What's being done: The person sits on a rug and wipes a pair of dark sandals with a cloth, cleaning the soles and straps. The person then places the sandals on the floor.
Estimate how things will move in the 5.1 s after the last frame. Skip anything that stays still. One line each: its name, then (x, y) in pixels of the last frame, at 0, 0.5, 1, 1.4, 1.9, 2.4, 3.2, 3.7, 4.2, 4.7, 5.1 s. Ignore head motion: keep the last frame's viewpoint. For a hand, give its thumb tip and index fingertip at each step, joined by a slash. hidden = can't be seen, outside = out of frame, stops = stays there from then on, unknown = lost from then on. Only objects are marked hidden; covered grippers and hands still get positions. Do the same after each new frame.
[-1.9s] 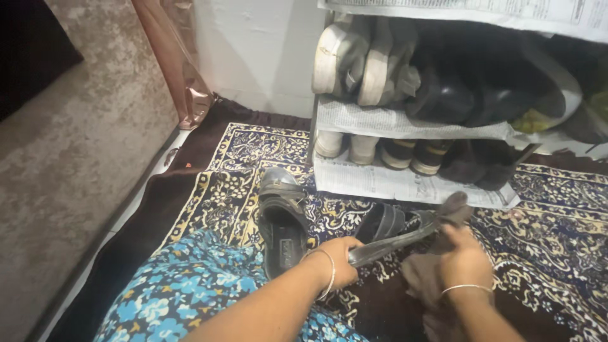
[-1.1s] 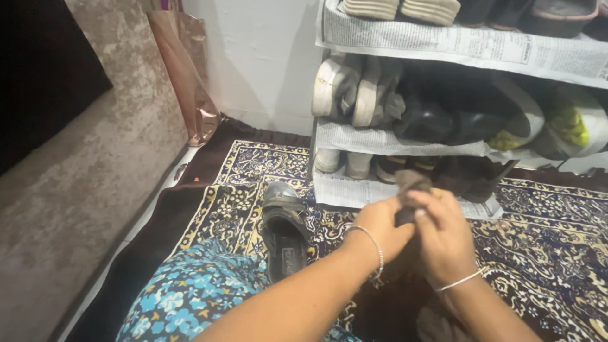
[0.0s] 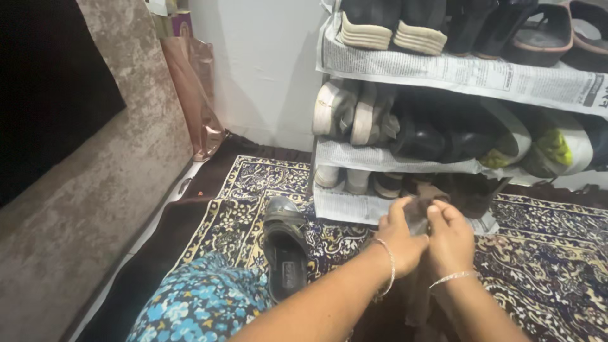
dark strapped sandal: (416, 220) (401, 232) (399, 243) (366, 234) (363, 233) (368, 237) (348, 254) (354, 258) (349, 261) (352, 261) (363, 260)
brown cloth: (420, 271) (415, 233) (428, 292) (451, 292) (450, 294) (452, 299) (449, 301) (454, 302) (458, 306) (449, 308) (449, 304)
left hand: (425, 240)/(402, 199) (404, 181)/(426, 203) (401, 208)/(384, 204) (371, 222)/(342, 208) (348, 248)/(311, 220) (341, 235)/(308, 218) (320, 260)/(322, 232) (329, 268)/(320, 245) (326, 271)/(319, 246) (332, 261)/(332, 242) (340, 264)/(348, 268)
right hand: (431, 206)/(427, 202) (416, 259)/(411, 258) (423, 304)/(418, 306) (409, 255)/(401, 237) (381, 265)/(379, 237) (391, 266)/(388, 244) (391, 260)/(376, 242) (415, 281)/(409, 261) (408, 274)/(399, 253) (393, 287)/(386, 266) (397, 289)/(395, 265)

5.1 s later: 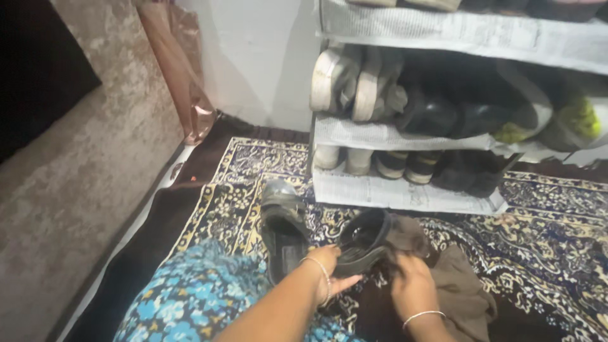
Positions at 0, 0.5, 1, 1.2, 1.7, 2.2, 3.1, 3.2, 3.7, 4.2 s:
dark strapped sandal: (363, 243) (367, 250) (371, 245) (380, 243) (386, 239) (387, 258) (391, 255) (391, 254) (377, 267) (342, 254)
dark strapped sandal: (284, 231) (284, 231) (284, 231) (284, 231) (284, 231) (284, 231) (287, 235) (288, 236) (431, 257) (394, 275)
brown cloth: (451, 285) (447, 279) (442, 277) (441, 278) (455, 284) stops
left hand: (339, 248)/(348, 252) (337, 257)/(345, 258) (349, 252)/(351, 240) (348, 249)/(358, 238) (370, 267)/(367, 233) (358, 278)/(355, 248) (296, 255)/(270, 256) (298, 251)/(269, 251) (368, 261)/(356, 263) (330, 275)/(313, 257)
right hand: (398, 271)/(397, 248) (398, 283)/(391, 268) (376, 263)/(378, 267) (372, 271)/(374, 261) (400, 253)/(406, 249) (426, 270)/(421, 249) (346, 293)/(386, 256) (356, 293)/(392, 259) (395, 294)/(424, 259) (363, 308)/(412, 279)

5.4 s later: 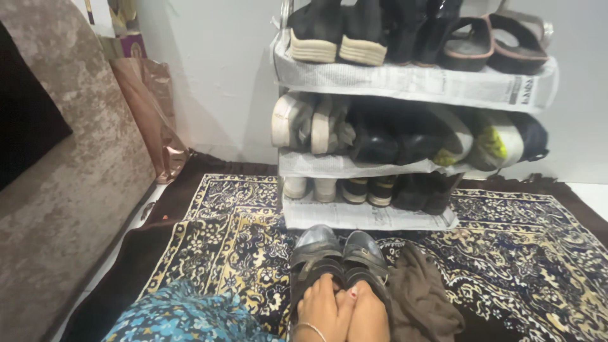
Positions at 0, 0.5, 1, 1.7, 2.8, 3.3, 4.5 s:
dark strapped sandal: (315, 268) (421, 262) (491, 246) (504, 244) (486, 243) stops
dark strapped sandal: (365, 270) (485, 268) (534, 247) (544, 261) (532, 259) stops
left hand: (352, 295)/(333, 282) (475, 302)/(447, 269) (575, 301)/(524, 264) (564, 276)/(525, 250) (508, 218)/(521, 244) (540, 274)/(506, 253) (411, 221)/(436, 249)
right hand: (348, 298)/(360, 298) (455, 286)/(463, 279) (523, 270)/(531, 280) (528, 269)/(538, 271) (562, 264)/(573, 246) (486, 275)/(498, 245) (430, 268)/(434, 254)

